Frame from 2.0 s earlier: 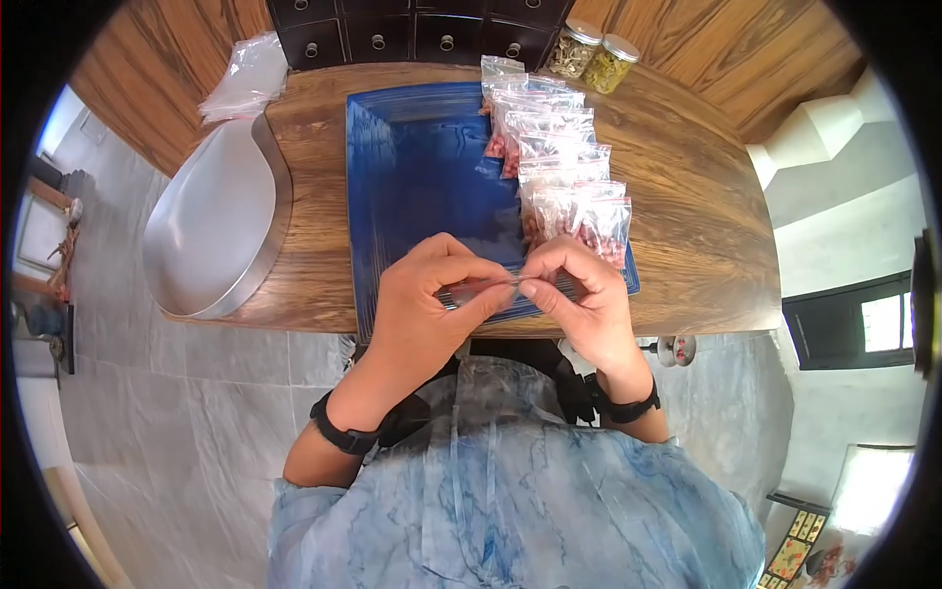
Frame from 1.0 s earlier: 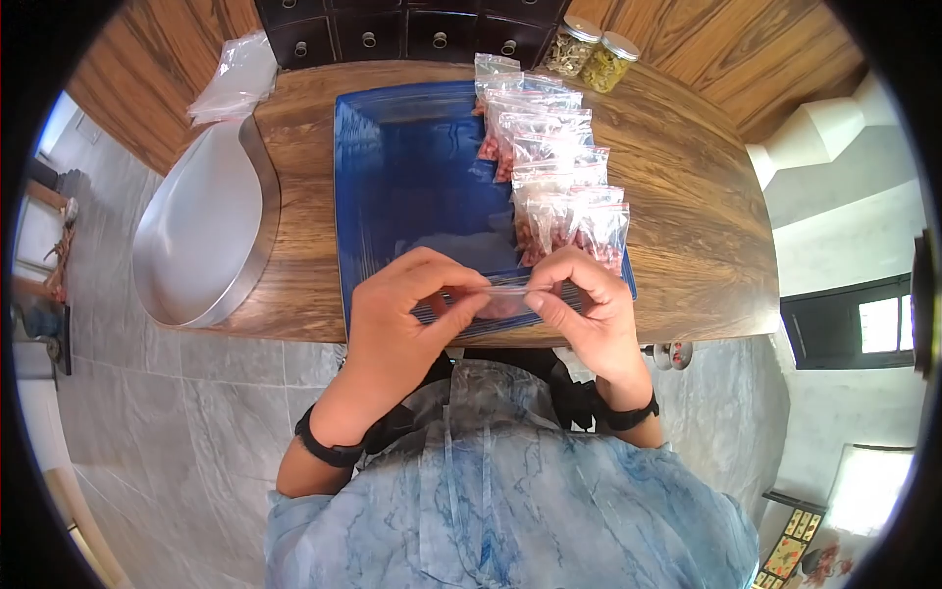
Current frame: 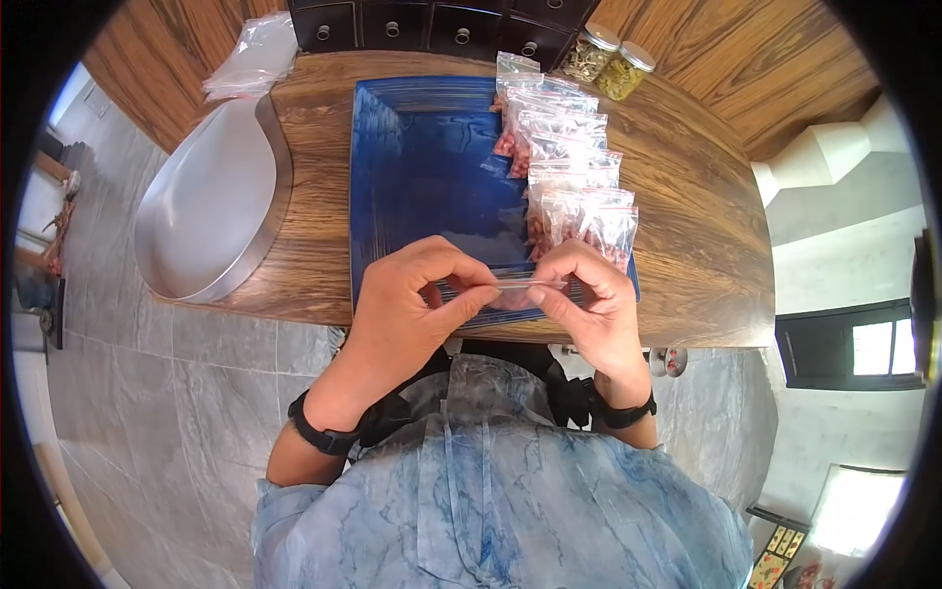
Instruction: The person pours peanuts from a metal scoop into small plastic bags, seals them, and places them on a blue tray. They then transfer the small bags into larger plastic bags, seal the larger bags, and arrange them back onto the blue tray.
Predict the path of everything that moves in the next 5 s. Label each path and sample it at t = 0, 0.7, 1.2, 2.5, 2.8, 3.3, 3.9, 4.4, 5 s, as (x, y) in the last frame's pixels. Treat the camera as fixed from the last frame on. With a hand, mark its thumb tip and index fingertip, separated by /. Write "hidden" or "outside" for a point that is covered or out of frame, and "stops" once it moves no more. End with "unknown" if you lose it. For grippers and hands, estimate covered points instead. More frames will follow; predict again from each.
small zip bag of peanuts: (512, 296) (520, 300) (526, 308) (529, 326) (535, 324) (580, 252) (580, 261) stops
left hand: (485, 290)/(485, 283) (496, 299)/(497, 291) (505, 305)/(506, 298) (524, 320)/(528, 310) (520, 320)/(523, 310) (462, 288)/(463, 283) (493, 341)/(500, 320) (466, 335)/(474, 313) (442, 327)/(444, 308)
right hand: (531, 294)/(539, 285) (525, 298)/(531, 288) (531, 310)/(538, 299) (550, 320)/(554, 307) (571, 318)/(576, 312) (618, 245)/(619, 228) (653, 227)/(651, 208) (639, 220)/(633, 201) (632, 195)/(621, 194)

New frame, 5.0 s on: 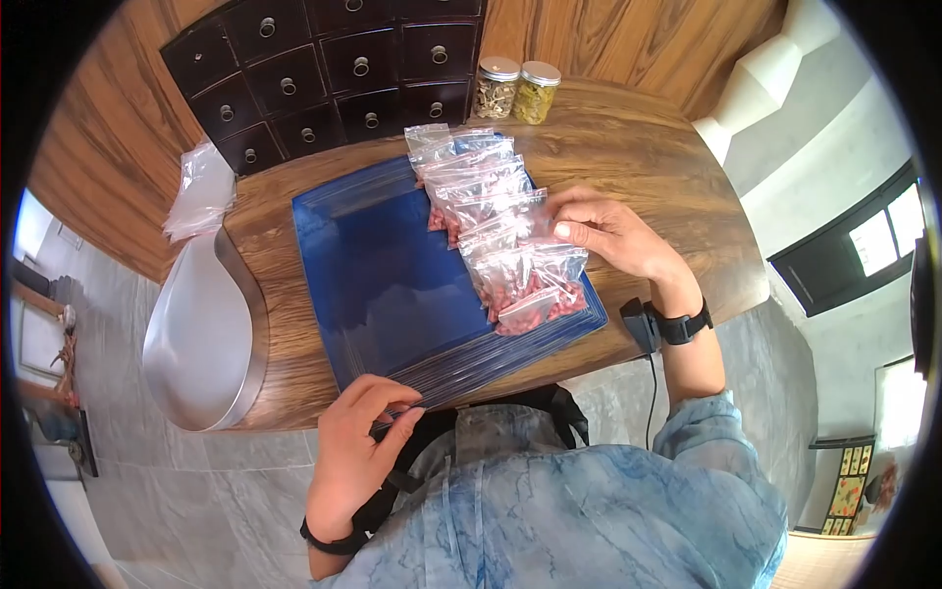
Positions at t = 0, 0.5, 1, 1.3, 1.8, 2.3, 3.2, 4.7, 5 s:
left hand: (416, 412)/(412, 397) (386, 409)/(383, 397) (349, 392)/(344, 377) (342, 345)/(340, 333) (330, 213)/(339, 209) (341, 222)/(350, 219) stops
right hand: (558, 232)/(552, 231) (550, 181)/(553, 215) (546, 153)/(535, 175) (539, 145)/(523, 176) (529, 115)/(522, 155) (512, 114)/(514, 146) (489, 124)/(498, 138) (507, 251)/(476, 215) (494, 255)/(477, 230)

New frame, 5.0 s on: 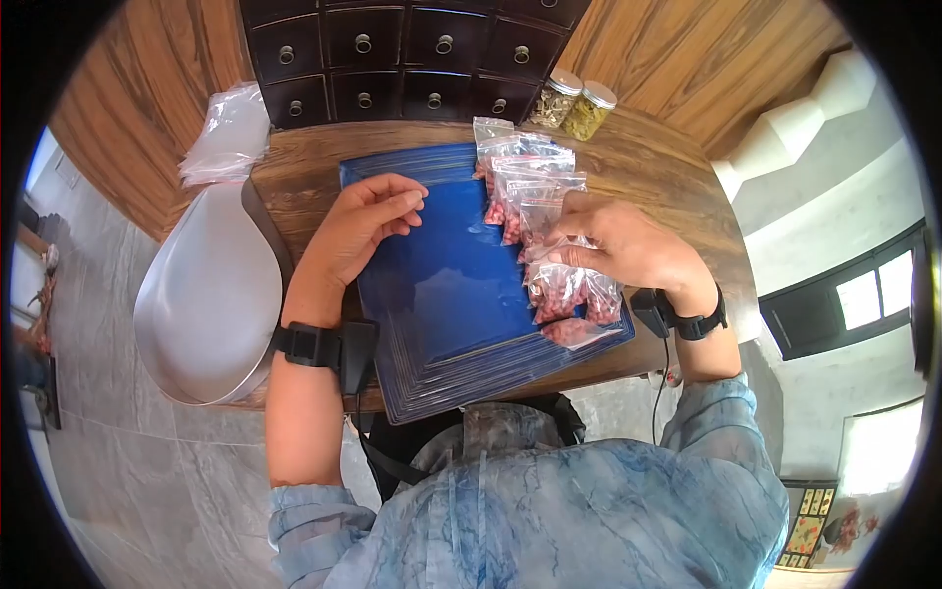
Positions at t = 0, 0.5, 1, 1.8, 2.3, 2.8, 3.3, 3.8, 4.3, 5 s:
right hand: (565, 259)/(549, 233) (555, 234)/(545, 196) (548, 215)/(539, 194) (513, 178)/(517, 155) (483, 149)/(490, 104) (541, 157)/(533, 116) (633, 200)/(618, 179) (602, 227)/(596, 237) (597, 241)/(596, 251) (631, 249)/(631, 257)

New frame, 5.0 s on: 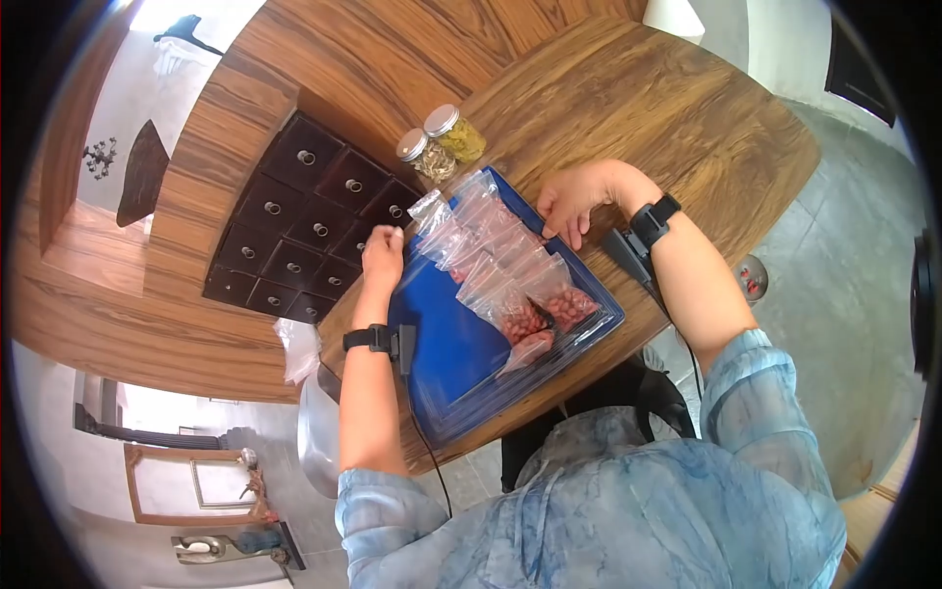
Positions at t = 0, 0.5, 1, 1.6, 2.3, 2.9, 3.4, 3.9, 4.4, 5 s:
small zip bag of peanuts: (528, 350) (528, 350) (528, 350) (532, 322) (524, 281) (436, 273) (458, 331) (458, 331) (448, 336) (427, 334)
bunch of small peanut bags: (511, 312) (511, 312) (511, 312) (511, 312) (528, 301) (457, 284) (448, 314) (448, 314) (444, 320) (428, 322)
left hand: (404, 233)/(394, 231) (391, 265)/(389, 254) (393, 331)/(407, 321) (410, 327)/(415, 322) (411, 328)/(416, 323) (403, 326)/(410, 319) (381, 318)/(396, 307) (438, 331)/(399, 281) (419, 325)/(420, 319) (409, 313)/(412, 312)
right hand: (544, 235)/(557, 237) (544, 230)/(557, 231) (585, 254)/(566, 231) (518, 327)/(458, 278) (504, 313)/(486, 305) (388, 307)/(382, 298) (447, 256)/(444, 240) (577, 101)/(574, 105) (575, 131)/(573, 138) (572, 143)/(572, 150)

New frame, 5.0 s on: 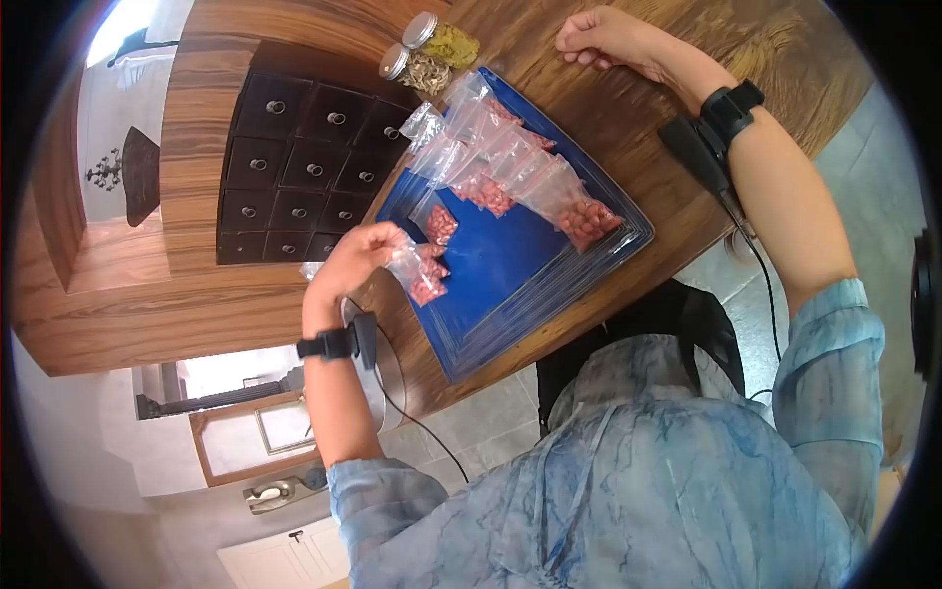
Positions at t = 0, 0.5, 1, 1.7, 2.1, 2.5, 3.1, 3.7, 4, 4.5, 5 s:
small zip bag of peanuts: (419, 275) (413, 238) (423, 262) (424, 279) (420, 281) (424, 266) (400, 257) (392, 231) stops
bunch of small peanut bags: (422, 261) (424, 231) (418, 242) (425, 259) (427, 263) (427, 250) (409, 242) (394, 219) stops
small zip bags of peanuts: (484, 187) (484, 187) (484, 187) (484, 187) (484, 187) (484, 187) (484, 187) (484, 187) (484, 187) (468, 194) (470, 229)
left hand: (398, 256)/(400, 255) (411, 221)/(415, 212) (394, 257)/(392, 254) (410, 274)/(404, 216) (397, 268)/(404, 259) (409, 267)/(410, 234) (381, 241)/(382, 233) (378, 219)/(374, 195) (439, 197)/(422, 168) (437, 194)/(429, 184) (445, 251)/(443, 239)

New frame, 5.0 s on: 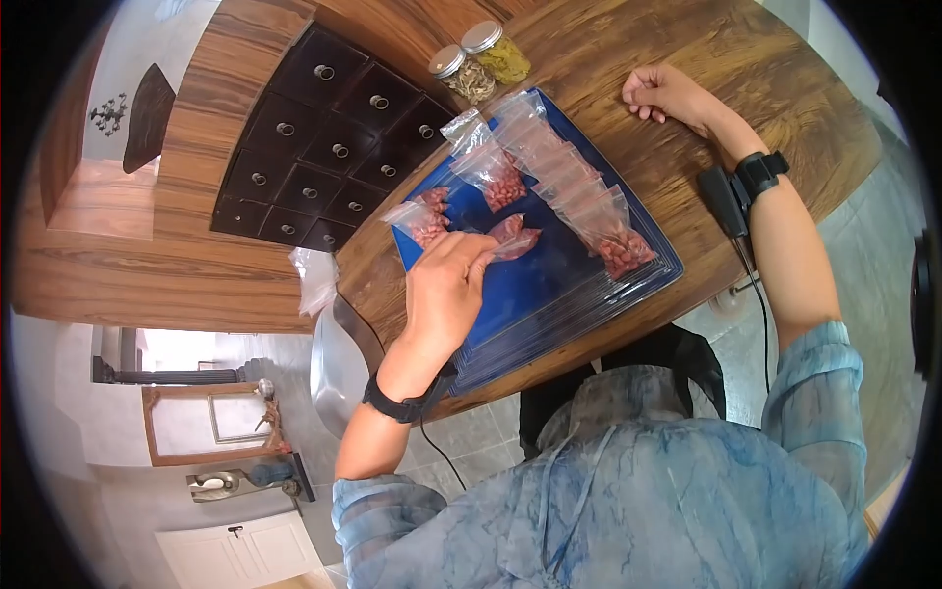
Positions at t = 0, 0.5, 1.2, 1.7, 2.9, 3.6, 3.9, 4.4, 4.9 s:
blue square tray: (527, 244) (527, 244) (527, 244) (527, 244) (527, 244) (539, 242) (536, 242) (542, 229) (566, 187)
small zip bag of peanuts: (419, 225) (419, 225) (423, 227) (439, 236) hidden hidden hidden hidden hidden
small zip bags of peanuts: (508, 239) (436, 237) stops
left hand: (487, 255)/(489, 242) (405, 211)/(394, 185) (401, 213)/(403, 206) (439, 205)/(435, 186) (311, 241)/(304, 228) (433, 311)/(404, 287) (453, 318)/(426, 278) (476, 300)/(454, 255) (384, 299)/(381, 281)

